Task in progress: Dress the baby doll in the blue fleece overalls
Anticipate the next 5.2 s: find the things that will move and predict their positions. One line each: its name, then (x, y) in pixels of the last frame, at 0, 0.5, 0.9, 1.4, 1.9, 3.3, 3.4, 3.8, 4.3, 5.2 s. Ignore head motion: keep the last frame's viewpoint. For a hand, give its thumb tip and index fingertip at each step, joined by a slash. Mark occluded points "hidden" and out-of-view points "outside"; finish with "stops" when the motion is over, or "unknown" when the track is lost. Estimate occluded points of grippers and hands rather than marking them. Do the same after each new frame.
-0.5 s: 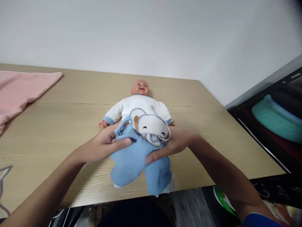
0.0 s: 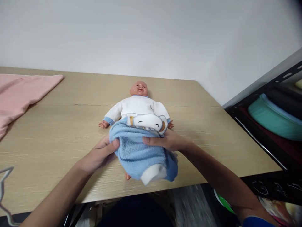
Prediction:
blue fleece overalls: (142, 148) (135, 149) (139, 154) (137, 160) (138, 185) (140, 162) (139, 163) (140, 161) (150, 165) (149, 155)
left hand: (121, 141)/(131, 143) (111, 158)/(124, 154) (126, 156)/(126, 162) (130, 157)/(128, 151) (125, 177)/(124, 167) (126, 156)/(129, 150) (125, 156)/(130, 148) (119, 151)/(124, 145) (151, 161)/(149, 153) (148, 144)/(153, 146)
right hand: (141, 139)/(134, 124) (136, 149)/(129, 131) (143, 146)/(133, 137) (142, 156)/(139, 152) (141, 174)/(141, 166) (136, 158)/(140, 151) (135, 158)/(138, 150) (148, 157)/(158, 158) (153, 151)/(156, 153) (162, 149)/(159, 151)

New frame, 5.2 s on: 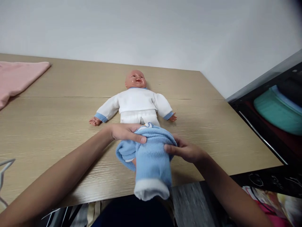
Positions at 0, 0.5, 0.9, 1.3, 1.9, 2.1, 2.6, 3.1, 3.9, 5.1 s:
blue fleece overalls: (148, 155) (148, 147) (152, 149) (156, 156) (157, 162) (153, 159) (150, 142) (149, 142) (142, 128) (136, 128)
left hand: (147, 143)/(152, 145) (145, 155)/(150, 148) (152, 147)/(150, 154) (158, 154)/(163, 151) (151, 162)/(163, 145) (154, 155)/(166, 138) (159, 146)/(157, 140) (144, 145)/(142, 132) (126, 121)/(121, 123) (119, 137)/(123, 122)
right hand: (163, 149)/(159, 151) (159, 161)/(157, 155) (158, 163)/(157, 153) (168, 159)/(166, 151) (168, 166)/(162, 153) (163, 163)/(164, 151) (169, 144)/(168, 137) (167, 143)/(166, 135) (153, 110)/(154, 111) (156, 134)/(153, 126)

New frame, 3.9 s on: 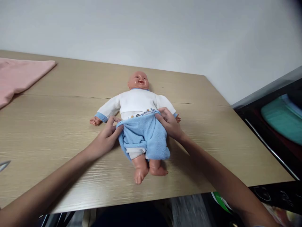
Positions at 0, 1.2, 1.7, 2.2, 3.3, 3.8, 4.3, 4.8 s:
blue fleece overalls: (143, 132) (137, 132) (140, 132) (140, 133) (141, 126) stops
left hand: (127, 124)/(122, 125) (119, 141)/(124, 124) (120, 126)/(120, 124) (119, 119)/(121, 116) (128, 105)/(124, 109) (127, 102)/(123, 109) (123, 100)/(121, 100) (131, 172)/(117, 141)
right hand: (155, 114)/(157, 115) (157, 139)/(155, 131) (160, 121)/(158, 127) (164, 119)/(161, 122) (158, 107)/(159, 113) (156, 105)/(156, 110) (162, 103)/(161, 104) (158, 107)/(158, 106)

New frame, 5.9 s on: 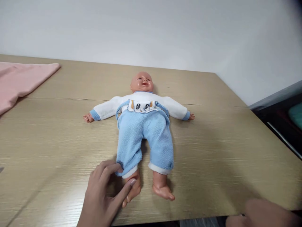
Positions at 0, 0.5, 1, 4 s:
blue fleece overalls: (143, 131) (143, 130) (144, 132) (145, 142)
baby doll in white outfit: (143, 119) (143, 119) (143, 119) (142, 126)
left hand: (129, 178)/(123, 169) (128, 178)/(121, 169) (114, 112)/(116, 110) unknown

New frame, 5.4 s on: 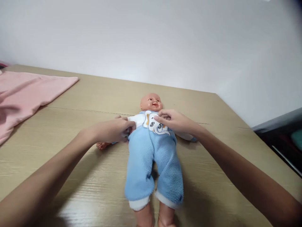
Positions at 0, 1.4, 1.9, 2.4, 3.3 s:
blue fleece overalls: (153, 154) (153, 154) (156, 152) (160, 150) (155, 154)
baby doll in white outfit: (152, 139) (151, 138) (157, 137) stops
left hand: (126, 139)/(130, 136) (174, 129)/(170, 125) (182, 129)/(180, 127) (181, 130)/(183, 128) (186, 123)/(178, 123)
right hand: (153, 118)/(157, 124) (190, 137)/(189, 125) (187, 130)/(191, 117) (174, 129)/(178, 127) (183, 129)/(179, 131)

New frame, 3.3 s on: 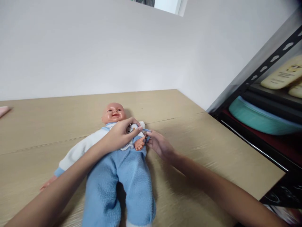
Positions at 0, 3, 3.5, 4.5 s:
blue fleece overalls: (120, 173) (124, 168) stops
left hand: (144, 127)/(140, 129) (129, 125)/(131, 125) (127, 124)/(129, 121) (125, 123)/(129, 123)

